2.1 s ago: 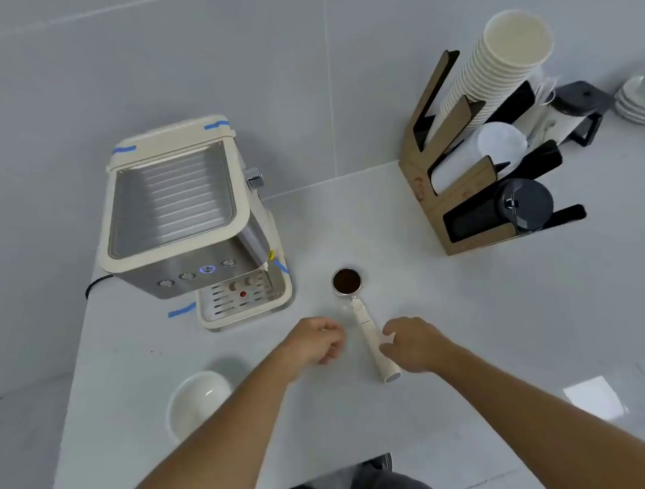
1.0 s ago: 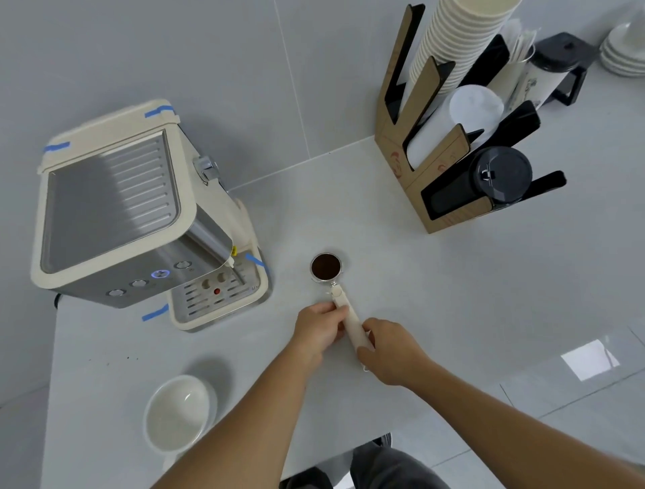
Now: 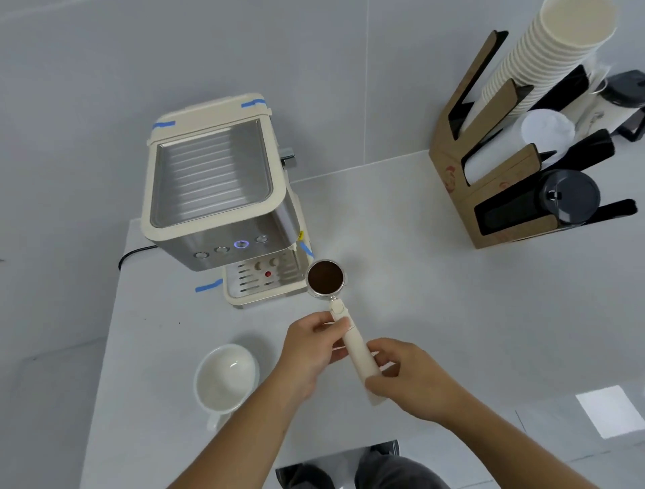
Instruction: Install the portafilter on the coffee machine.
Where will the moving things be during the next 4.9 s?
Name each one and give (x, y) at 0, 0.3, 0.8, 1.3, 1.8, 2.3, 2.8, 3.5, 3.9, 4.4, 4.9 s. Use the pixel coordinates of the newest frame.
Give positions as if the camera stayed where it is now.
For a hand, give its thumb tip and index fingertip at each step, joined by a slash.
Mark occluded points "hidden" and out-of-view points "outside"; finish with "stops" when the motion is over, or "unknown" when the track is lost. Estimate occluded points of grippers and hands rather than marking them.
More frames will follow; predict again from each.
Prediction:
portafilter with cream handle: (349, 330) (327, 340) (292, 359) (272, 352) (264, 325) (255, 302) (251, 296) (225, 291) (214, 284) (203, 284) (200, 283)
left hand: (347, 320)/(348, 318) (329, 328)/(330, 327) (291, 347)/(294, 344) (248, 351)/(251, 340) (169, 238)/(175, 219) (232, 192)/(236, 158) (235, 199)/(245, 155) stops
right hand: (361, 379)/(355, 353) (339, 385)/(331, 370) (297, 415)/(292, 391) (272, 406)/(271, 383) (261, 373)/(261, 353) (246, 341)/(245, 320) (243, 335)/(240, 311) (202, 316)/(211, 294) (185, 301)/(201, 281) (169, 296)/(192, 277) (169, 296)/(191, 278)

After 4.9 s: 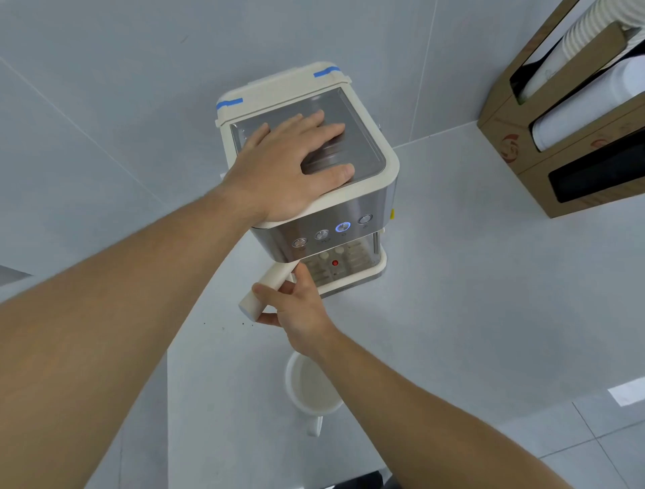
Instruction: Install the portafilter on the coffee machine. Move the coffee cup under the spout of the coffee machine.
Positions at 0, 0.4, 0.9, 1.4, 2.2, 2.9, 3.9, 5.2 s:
portafilter with cream handle: (278, 274) (302, 280) (330, 276) (341, 272) stops
white ceramic coffee cup: (312, 383) (312, 383) (312, 383) (312, 383) (312, 383) (312, 383) (317, 376) (345, 352)
left hand: (349, 167)/(343, 123) (348, 167)/(343, 123) (346, 168)/(341, 123) (346, 170)/(340, 124) (340, 169)/(331, 141) (276, 319)/(280, 308) (304, 430)/(314, 431) (326, 383)/(325, 371)
right hand: (253, 290)/(268, 269) (279, 307)/(284, 278) (313, 304)/(316, 287) (337, 311)/(328, 289) (349, 304)/(333, 286) (387, 322)/(377, 312) (346, 363)/(340, 357) (375, 350)/(364, 340)

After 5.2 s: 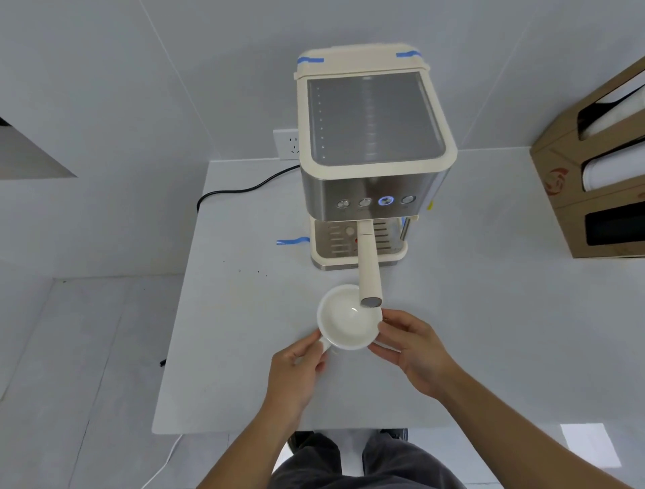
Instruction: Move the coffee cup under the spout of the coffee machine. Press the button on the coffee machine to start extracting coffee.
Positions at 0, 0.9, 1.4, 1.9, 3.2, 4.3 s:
white ceramic coffee cup: (350, 318) (362, 250) (357, 236) (356, 234) (358, 230) (360, 230)
left hand: (325, 339)/(329, 327) (333, 271)/(345, 258) (332, 253)/(340, 241) (335, 253)/(339, 241) (341, 251)/(350, 243) (324, 162)/(336, 151)
right hand: (377, 324)/(369, 313) (389, 260)/(384, 255) (378, 251)/(375, 234) (379, 252)/(374, 244) (388, 242)/(379, 237) (419, 166)/(408, 141)

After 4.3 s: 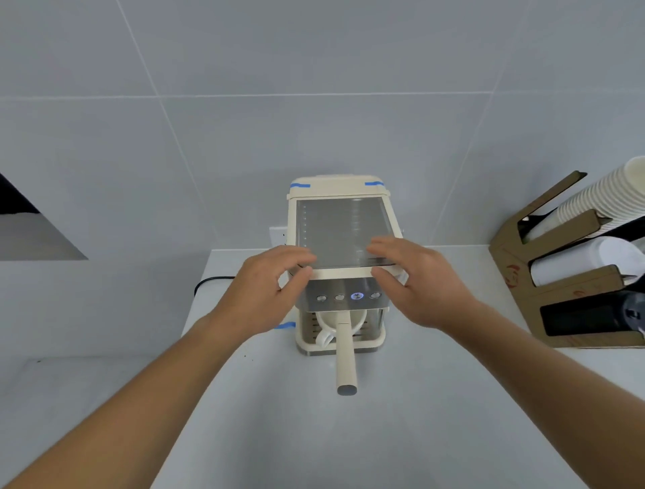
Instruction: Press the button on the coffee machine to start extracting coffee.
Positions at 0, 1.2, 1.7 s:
left hand: (304, 268)/(314, 259) (320, 264)/(328, 244) (320, 264)/(327, 243)
right hand: (379, 271)/(370, 251) (358, 293)/(359, 254) (367, 276)/(360, 256)

